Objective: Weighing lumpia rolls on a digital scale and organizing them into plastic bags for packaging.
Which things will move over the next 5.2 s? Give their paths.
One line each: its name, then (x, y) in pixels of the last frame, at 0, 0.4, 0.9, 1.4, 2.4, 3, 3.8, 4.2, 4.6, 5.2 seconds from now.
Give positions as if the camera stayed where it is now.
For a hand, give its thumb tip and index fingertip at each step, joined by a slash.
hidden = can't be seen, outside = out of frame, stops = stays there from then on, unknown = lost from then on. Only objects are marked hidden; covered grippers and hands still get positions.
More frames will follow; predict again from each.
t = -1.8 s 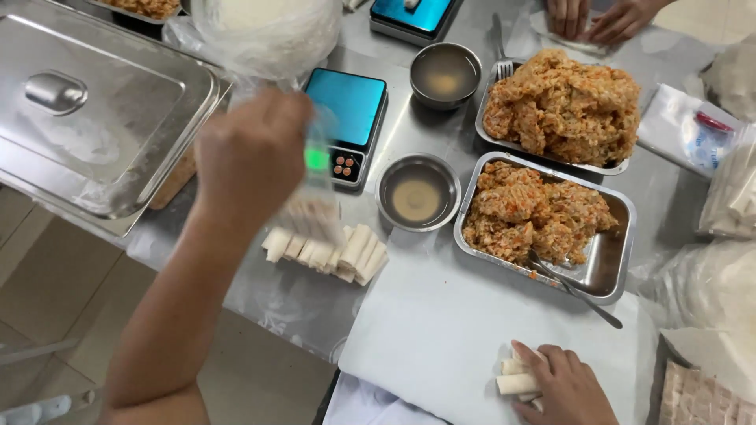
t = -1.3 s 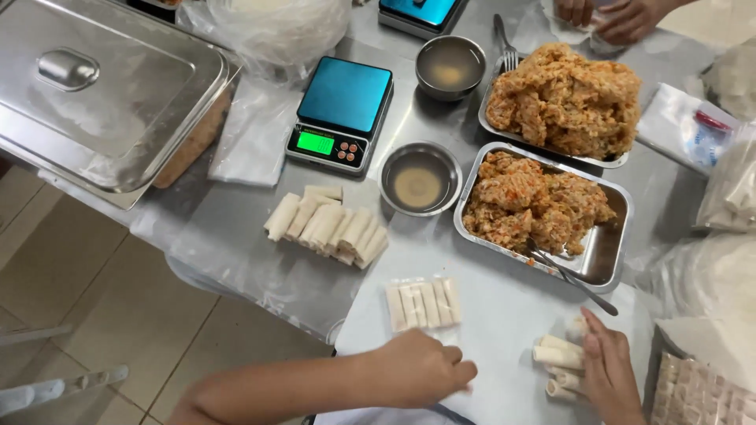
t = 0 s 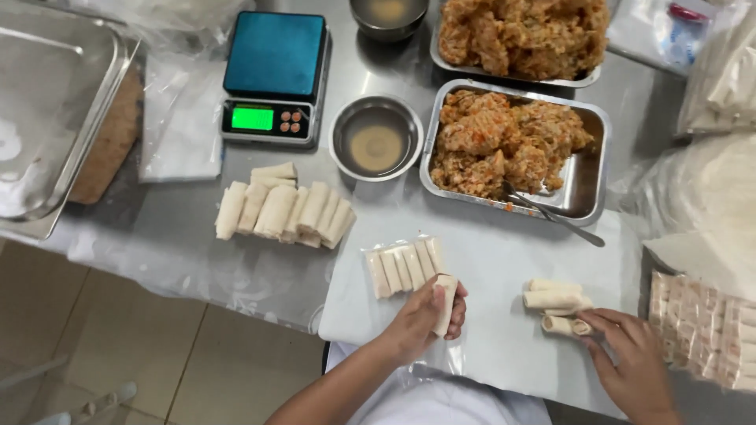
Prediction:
lumpia roll: (444, 305) (474, 327) (467, 321) (464, 309) (470, 312) (470, 311) (451, 302) (456, 313) (420, 294) (414, 301)
lumpia roll: (563, 326) (504, 344) (491, 330) (477, 318) (488, 320) (491, 325) (469, 316) (474, 317) (437, 297) (431, 302)
lumpia roll: hidden hidden hidden hidden (554, 302) (554, 302) (543, 302) (494, 321) (456, 303) (450, 308)
lumpia roll: hidden (570, 322) (570, 322) (570, 322) (570, 322) (570, 322) (570, 322) (570, 322) (586, 345) (608, 337)
lumpia roll: (552, 301) (552, 301) (552, 301) (552, 301) (552, 301) (552, 301) (552, 301) (552, 301) (518, 296) (587, 272)
lumpia roll: (555, 287) (555, 287) (555, 287) (555, 287) (555, 287) (555, 287) (555, 287) (555, 287) (555, 287) (598, 264)
left hand: (439, 286)/(463, 298) (473, 312)/(497, 319) (468, 320)/(480, 320) (476, 309)/(478, 310) (470, 302)/(493, 298) (469, 304)/(491, 300) (462, 304)/(472, 296) (480, 330)/(477, 304) (452, 302)/(436, 280) (446, 307)/(432, 283)
right hand: (589, 341)/(581, 313) (509, 345)/(525, 331) (486, 349)/(507, 323) (477, 346)/(487, 311) (495, 340)/(502, 312) (492, 344)/(504, 318) (554, 318)/(556, 301) (491, 347)/(508, 319) (514, 318)/(519, 298) (578, 285)/(621, 257)

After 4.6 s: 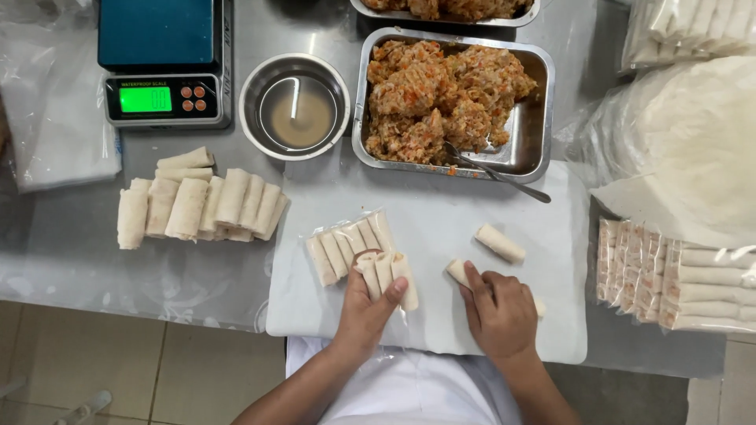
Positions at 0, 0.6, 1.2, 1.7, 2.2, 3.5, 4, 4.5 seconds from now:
clear plastic bag of lumpia rolls: (348, 251) (348, 251) (348, 251) (348, 251) (364, 256) (363, 269) stops
lumpia roll: (367, 275) (362, 283) (395, 298) (434, 303) (470, 290) (455, 346) (423, 335) (405, 298)
lumpia roll: (385, 276) (380, 282) (413, 296) (446, 292) (477, 278) (454, 330) (428, 316) (417, 287)
lumpia roll: (404, 281) (399, 287) (432, 295) (456, 282) (482, 266) (445, 316) (434, 310) (427, 276)
lumpia roll: (536, 308) (559, 295) (580, 283) stops
lumpia roll: (461, 273) (536, 231) (539, 239) stops
lumpia roll: (500, 243) (548, 219) (552, 227) stops
left hand: (400, 280)/(384, 257) (395, 286)/(381, 261) (426, 307)/(416, 282) (426, 343)/(399, 264) (365, 267)/(338, 233) (411, 342)/(409, 348) (417, 344)/(414, 348) (421, 344)/(414, 356)
right hand: (468, 285)/(471, 265) (530, 242)/(571, 208) (439, 321)/(445, 287) (437, 316)/(463, 262) (471, 292)/(484, 267) (451, 355)/(445, 320) (421, 352)/(425, 318) (418, 312)/(427, 292)

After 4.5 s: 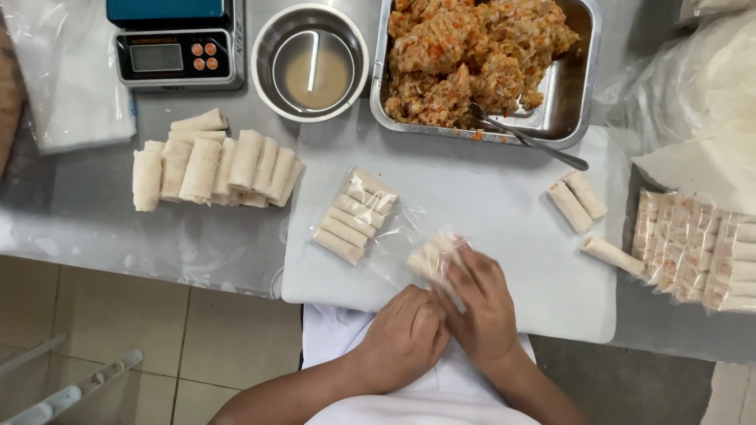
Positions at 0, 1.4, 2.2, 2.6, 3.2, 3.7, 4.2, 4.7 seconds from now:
lumpia roll: (423, 267) (421, 276) (400, 271) (398, 267) (384, 274) (379, 272) stops
lumpia roll: (436, 256) (430, 263) (408, 256) (404, 251) (389, 258) (386, 255) (390, 262) (385, 262)
lumpia roll: (448, 244) (440, 250) (414, 243) (411, 239) (394, 245) (392, 241) (394, 245) (387, 247)
left hand: (439, 314)/(432, 325) (438, 320)/(433, 329) (441, 318)/(437, 316) (436, 323)/(433, 325) (449, 321)/(423, 321) (439, 315)/(424, 328) (353, 270)/(359, 244) (342, 258)/(347, 221)
right hand: (436, 282)/(447, 261) (438, 284)/(433, 260) (414, 279)/(422, 238) (412, 275)/(413, 254) (410, 284)/(393, 259) (400, 268)/(385, 254) (423, 278)/(404, 253) (416, 269)/(389, 242)

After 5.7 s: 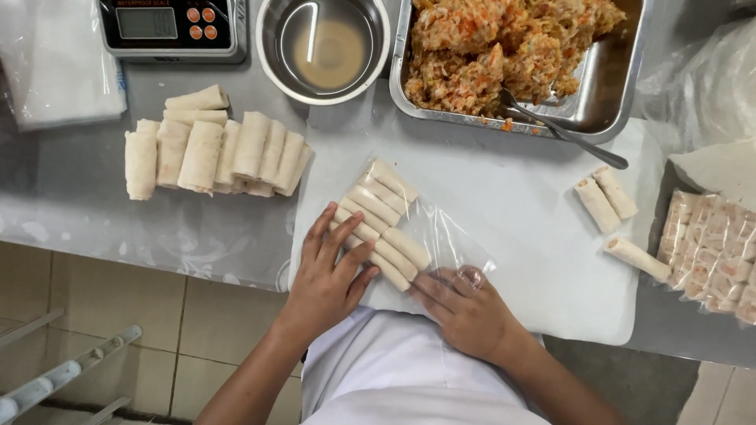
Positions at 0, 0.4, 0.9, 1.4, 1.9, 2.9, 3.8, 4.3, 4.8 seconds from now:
clear plastic bag of lumpia rolls: (392, 233) (390, 229) (388, 229) (389, 230) (395, 229) (378, 222) stops
lumpia roll: (638, 259) (638, 259) (638, 259) (638, 259) (638, 259) (465, 275) (454, 269) (433, 250) (428, 263)
lumpia roll: (597, 205) (597, 205) (597, 205) (597, 205) (597, 205) (578, 213) (479, 273) (461, 262) (448, 264)
lumpia roll: (614, 192) (614, 192) (614, 192) (614, 192) (614, 192) (614, 192) (614, 192) (525, 255) (466, 269)
left hand: (378, 266)/(373, 248) (445, 334)/(408, 323) (463, 317)/(422, 304) (445, 327)/(426, 317) (382, 269)/(367, 222) (484, 286)/(489, 253) (480, 288)/(483, 266) (454, 263)/(459, 254) (450, 283)/(450, 253)
right hand: (434, 300)/(409, 288) (444, 304)/(423, 285) (436, 309)/(426, 291) (442, 316)/(417, 294) (444, 292)/(421, 282) (577, 226)/(592, 215) (478, 298)/(494, 268) (521, 270)/(539, 240) (472, 296)/(488, 253)

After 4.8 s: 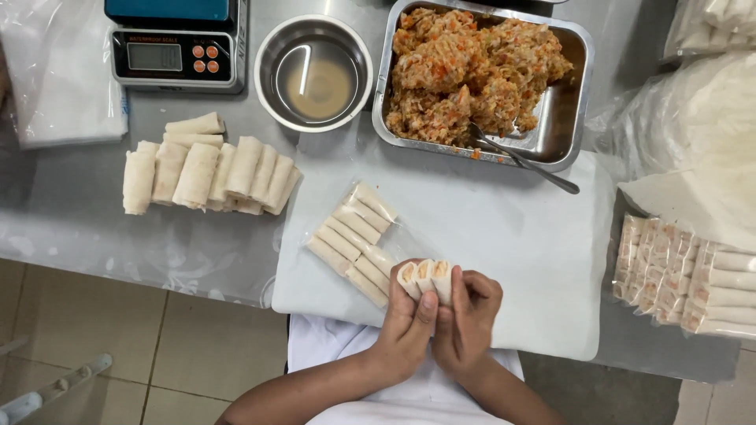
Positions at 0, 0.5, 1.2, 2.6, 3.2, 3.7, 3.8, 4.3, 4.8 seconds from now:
clear plastic bag of lumpia rolls: (360, 246) (360, 246) (360, 246) (374, 251) (378, 251) (364, 249) (365, 249) (376, 250) (378, 250)
lumpia roll: (410, 281) (419, 304) (379, 293) (342, 112) (414, 184) (524, 292) (528, 311) (490, 345) (443, 293)
lumpia roll: (426, 277) (425, 288) (377, 277) (348, 97) (432, 203) (503, 293) (504, 312) (491, 331) (456, 293)
lumpia roll: (443, 282) (427, 270) (369, 258) (353, 83) (426, 192) (483, 280) (482, 301) (492, 317) (468, 280)
left hand: (428, 295)/(429, 268) (418, 336)/(405, 256) (382, 310)/(360, 252) (349, 247)/(332, 216) (358, 250)/(337, 217) (430, 315)/(440, 309) (429, 315)/(438, 309) (434, 315)/(428, 317) (442, 320)/(438, 323)
right hand: (449, 309)/(462, 268) (426, 312)/(439, 243) (399, 302)/(384, 250) (352, 122)/(365, 78) (431, 196)/(424, 162) (540, 303)/(523, 272) (545, 320)/(521, 297) (493, 352)/(506, 310) (445, 314)/(470, 297)

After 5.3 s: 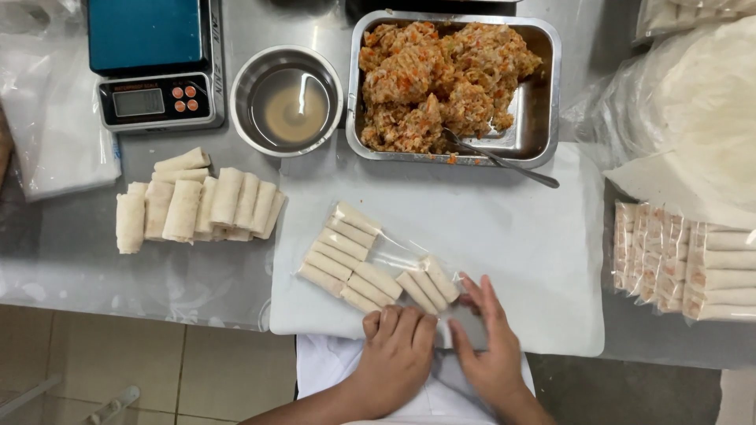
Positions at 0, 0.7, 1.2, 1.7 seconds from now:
clear plastic bag of lumpia rolls: (364, 264) (364, 263) (372, 265) (380, 263)
lumpia roll: (416, 293) (384, 270) stops
lumpia roll: (428, 287) (392, 258) stops
lumpia roll: (441, 279) (400, 248) stops
left hand: (424, 328)/(428, 326) (429, 321)/(437, 321) (344, 250)/(344, 221) (373, 252)/(372, 215)
right hand: (451, 325)/(488, 278) (458, 293)/(443, 255) (465, 288)/(442, 256) (457, 295)/(437, 260)

